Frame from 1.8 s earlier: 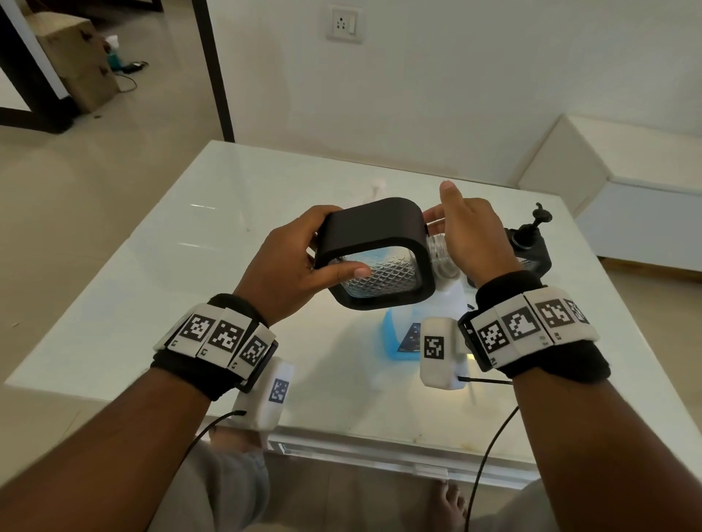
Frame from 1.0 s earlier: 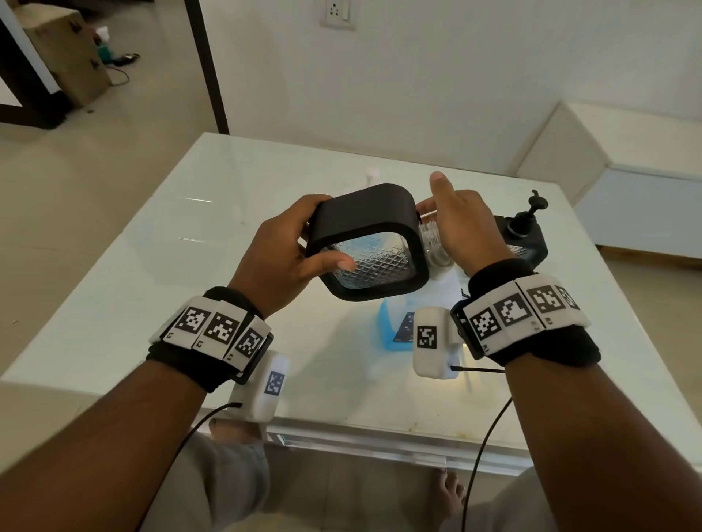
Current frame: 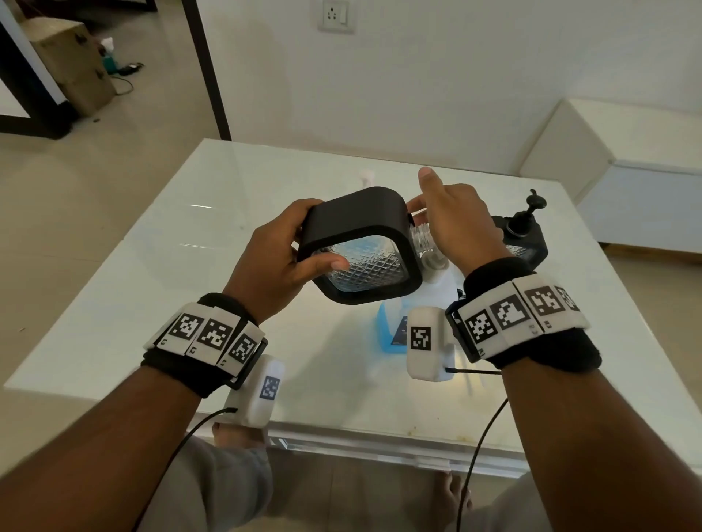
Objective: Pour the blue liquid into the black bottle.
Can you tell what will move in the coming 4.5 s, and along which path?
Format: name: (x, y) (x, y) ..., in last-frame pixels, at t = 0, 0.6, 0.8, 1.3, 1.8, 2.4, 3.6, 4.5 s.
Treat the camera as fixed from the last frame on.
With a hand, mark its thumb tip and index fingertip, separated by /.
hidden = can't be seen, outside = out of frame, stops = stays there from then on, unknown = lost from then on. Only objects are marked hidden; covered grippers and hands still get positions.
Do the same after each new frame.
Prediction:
right hand: (427, 170)/(405, 214) (428, 169)/(401, 221) (426, 161)/(400, 216) (425, 168)/(399, 220) (427, 171)/(401, 220) (428, 171)/(404, 220) (430, 171)/(406, 218) (438, 149)/(396, 220)

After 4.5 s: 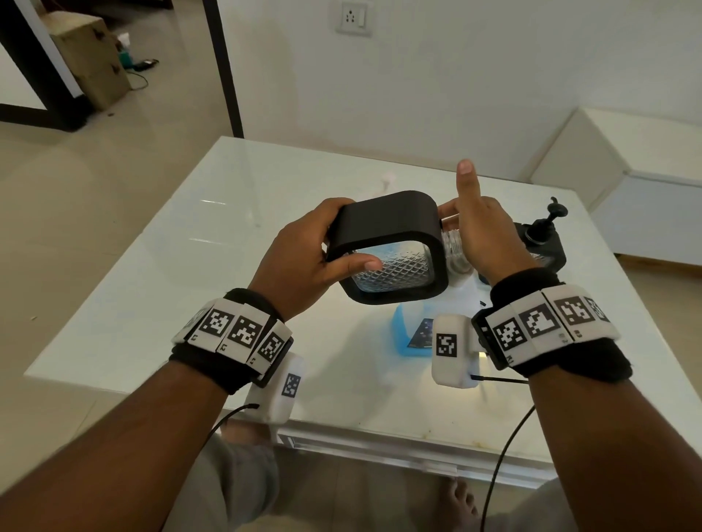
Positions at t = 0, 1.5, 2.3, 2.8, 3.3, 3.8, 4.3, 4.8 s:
right hand: (471, 153)/(421, 223) (470, 158)/(439, 206) (454, 188)/(435, 211) (461, 226)/(438, 214) (451, 197)/(426, 224) (453, 199)/(432, 219) (453, 206)/(429, 219) (448, 210)/(431, 223)

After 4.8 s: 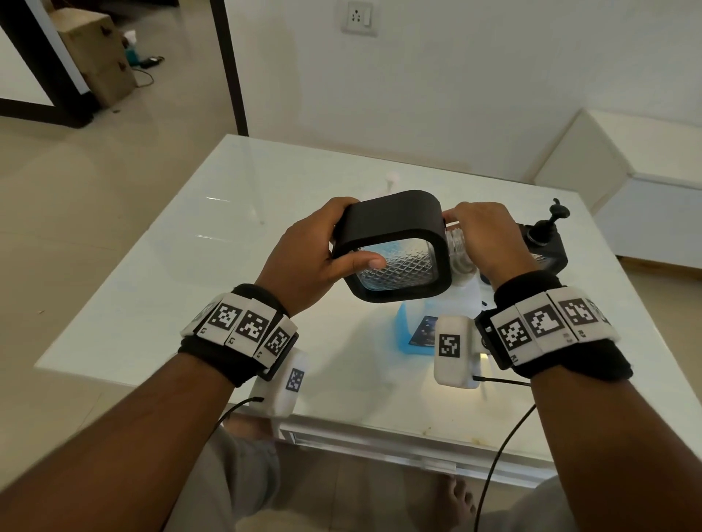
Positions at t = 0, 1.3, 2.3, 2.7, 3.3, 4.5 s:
right hand: (451, 210)/(434, 223) (459, 196)/(433, 218) (455, 192)/(428, 217) (466, 185)/(439, 206) (468, 185)/(444, 213) (473, 191)/(444, 206)

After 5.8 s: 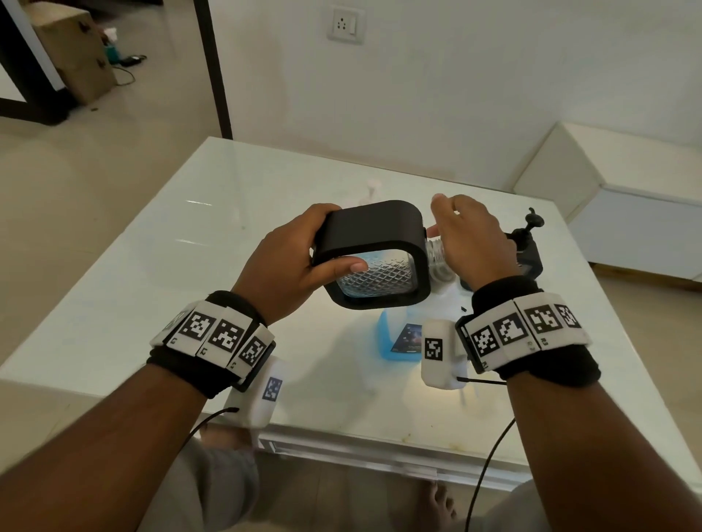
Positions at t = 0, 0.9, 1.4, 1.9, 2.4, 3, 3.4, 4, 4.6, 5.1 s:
right hand: (441, 195)/(432, 213) (442, 192)/(438, 195) (438, 204)/(434, 206) (438, 198)/(436, 199) (452, 201)/(439, 209) (448, 197)/(433, 209) (442, 202)/(427, 212) (438, 199)/(424, 216) stops

